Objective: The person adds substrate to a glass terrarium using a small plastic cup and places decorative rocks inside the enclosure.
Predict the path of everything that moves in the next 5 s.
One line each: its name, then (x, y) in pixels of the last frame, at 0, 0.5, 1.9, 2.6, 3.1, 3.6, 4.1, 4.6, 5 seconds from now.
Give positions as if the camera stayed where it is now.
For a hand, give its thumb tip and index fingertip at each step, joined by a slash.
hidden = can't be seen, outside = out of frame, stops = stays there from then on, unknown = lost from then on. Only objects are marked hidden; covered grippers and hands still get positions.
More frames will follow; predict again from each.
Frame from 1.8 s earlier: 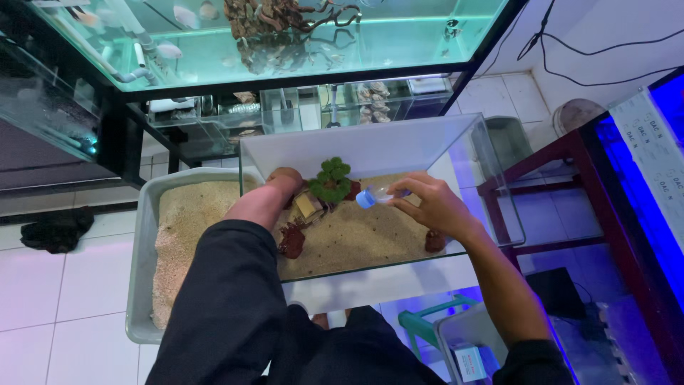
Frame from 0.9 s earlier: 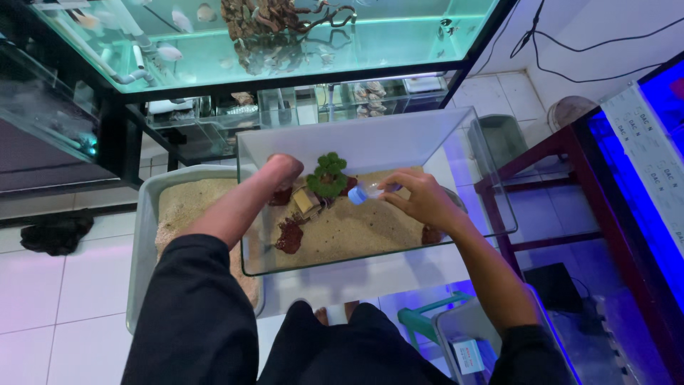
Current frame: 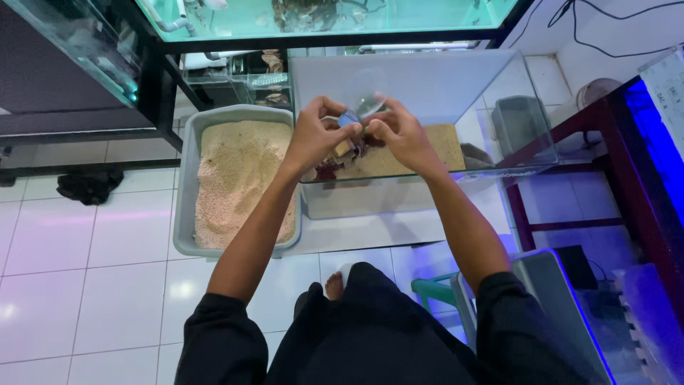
clear bottle-top scoop with blue cap: (361, 111) (367, 99) (342, 142) (319, 104) stops
dark red rough rock: (326, 172) (326, 172) (326, 172) (326, 172) (318, 183) stops
left hand: (364, 134)/(345, 114) (352, 135)/(351, 123) (329, 124)/(329, 124) (297, 101)/(300, 99) (299, 104)/(300, 102) (300, 103)/(301, 99) stops
right hand: (370, 129)/(378, 99) (378, 121)/(373, 120) (388, 138)/(363, 150) (360, 191)/(331, 180) (341, 198)/(318, 175) (337, 198)/(316, 185) (340, 200)/(328, 177) (336, 204)/(319, 194) (329, 191)/(310, 180)

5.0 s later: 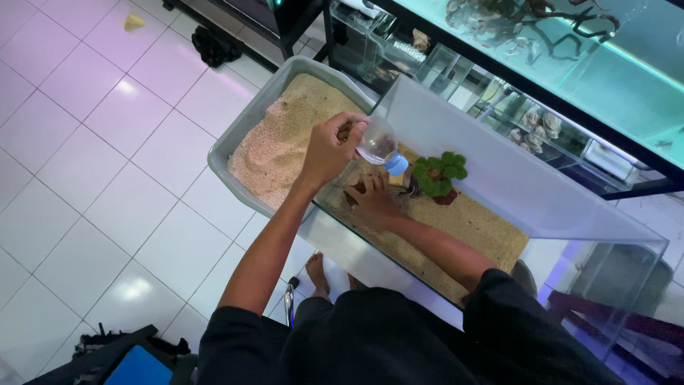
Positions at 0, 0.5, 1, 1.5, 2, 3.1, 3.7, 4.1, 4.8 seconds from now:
clear bottle-top scoop with blue cap: (379, 145) (380, 145) (379, 144) (378, 133) (367, 152) (254, 138) (252, 163) (256, 168) (258, 132)
left hand: (364, 129)/(370, 124) (365, 130)/(371, 126) (364, 128)/(370, 125) (356, 122)/(364, 121) (349, 137)/(364, 134) (221, 129)/(234, 128) (219, 140)/(232, 136) (222, 140)/(235, 138) (239, 107)/(252, 111)
right hand: (351, 209)/(343, 188) (344, 201)/(350, 185) (346, 211)/(347, 184) (395, 165)/(406, 158) (371, 185)/(395, 156) (252, 158)/(261, 148) (253, 186)/(255, 177) (253, 184)/(258, 185) (265, 154)/(270, 139)

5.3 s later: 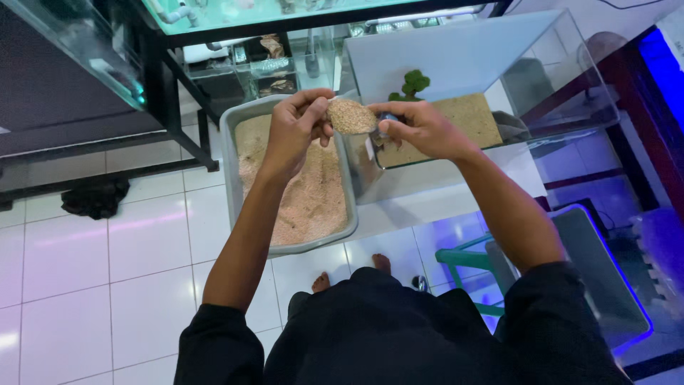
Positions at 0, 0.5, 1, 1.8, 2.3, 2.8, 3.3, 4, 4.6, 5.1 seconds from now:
clear bottle-top scoop with blue cap: (354, 118) (424, 122) (394, 170) (369, 171) (364, 173) stops
left hand: (326, 107)/(333, 101) (408, 116)/(409, 104) (403, 108)/(405, 103) (397, 100)/(397, 96) (398, 100)/(398, 96) (398, 97)/(398, 93) stops
right hand: (382, 131)/(370, 113) (451, 122)/(438, 110) (401, 174)/(397, 175) (372, 187)/(379, 176) (373, 183)/(366, 172) (387, 181)/(380, 185) (377, 175)/(369, 177) (367, 183)/(364, 175) (364, 183)/(364, 171) (375, 175)/(370, 176)

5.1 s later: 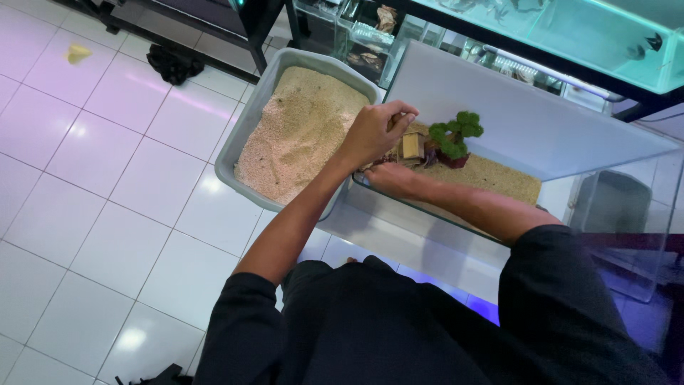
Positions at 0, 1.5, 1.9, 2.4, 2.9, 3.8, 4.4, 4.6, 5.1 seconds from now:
clear bottle-top scoop with blue cap: (363, 179) (284, 138) (293, 159) (282, 188) (274, 189) (279, 111) (420, 129) (448, 140) (450, 163)
left hand: (416, 118)/(423, 116) (274, 110)/(278, 115) (241, 148)/(248, 144) (236, 162)/(243, 160) (249, 158)/(255, 149) (254, 88)/(264, 94) (399, 102)/(403, 108) (428, 115)/(431, 118) (431, 144)/(429, 151)
right hand: (373, 186)/(368, 184) (292, 169)/(302, 147) (302, 174)/(302, 161) (280, 202)/(289, 200) (277, 196)/(283, 194) (297, 135)/(297, 118) (441, 155)/(440, 137) (472, 167)/(468, 148) (469, 185)/(464, 166)

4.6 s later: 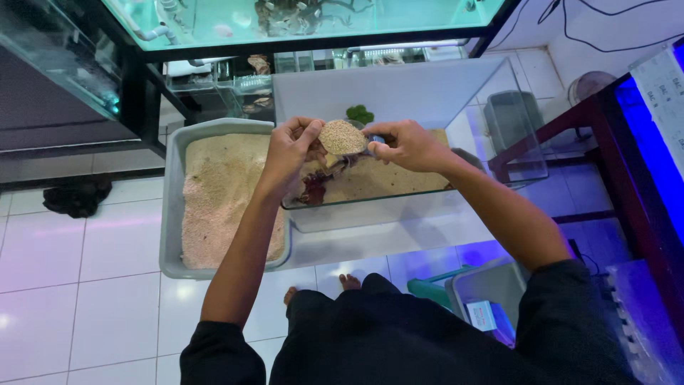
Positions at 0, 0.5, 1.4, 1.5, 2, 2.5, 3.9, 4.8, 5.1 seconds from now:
clear bottle-top scoop with blue cap: (346, 139) (361, 156) (324, 204) (318, 204) (328, 196) (327, 195) (308, 198) (327, 196) (336, 191)
left hand: (320, 129)/(324, 130) (337, 148)/(340, 155) (335, 141)/(340, 134) stops
right hand: (375, 150)/(365, 138) (384, 164)/(374, 152) (336, 213)/(332, 207) (333, 213)/(327, 207) (342, 205)/(335, 196) (340, 203)/(335, 197) (315, 209)/(314, 198) (339, 205)/(328, 199) (356, 198)/(345, 194)

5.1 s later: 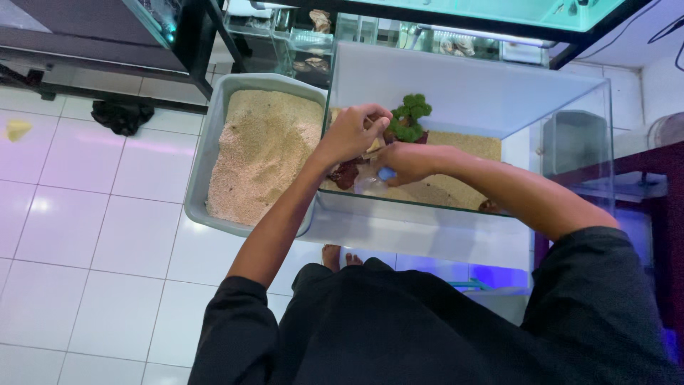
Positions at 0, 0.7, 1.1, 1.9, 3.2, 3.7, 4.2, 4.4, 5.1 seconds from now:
clear bottle-top scoop with blue cap: (371, 179) (401, 132) (337, 129) (216, 161) (245, 193) (230, 172) (230, 139) (270, 131) (400, 135)
left hand: (387, 126)/(393, 124) (374, 133)/(381, 128) (301, 125)/(318, 127) (194, 160)/(205, 155) (214, 181)/(223, 177) (204, 164)/(214, 167) (198, 127)/(207, 134) (236, 116)/(245, 124) (370, 125)/(381, 121)
right hand: (390, 191)/(379, 183) (434, 141)/(418, 126) (369, 144)/(347, 105) (227, 186)/(223, 160) (255, 209)/(255, 195) (245, 192)/(244, 175) (249, 168)/(253, 144) (290, 158)/(294, 135) (417, 159)/(418, 134)

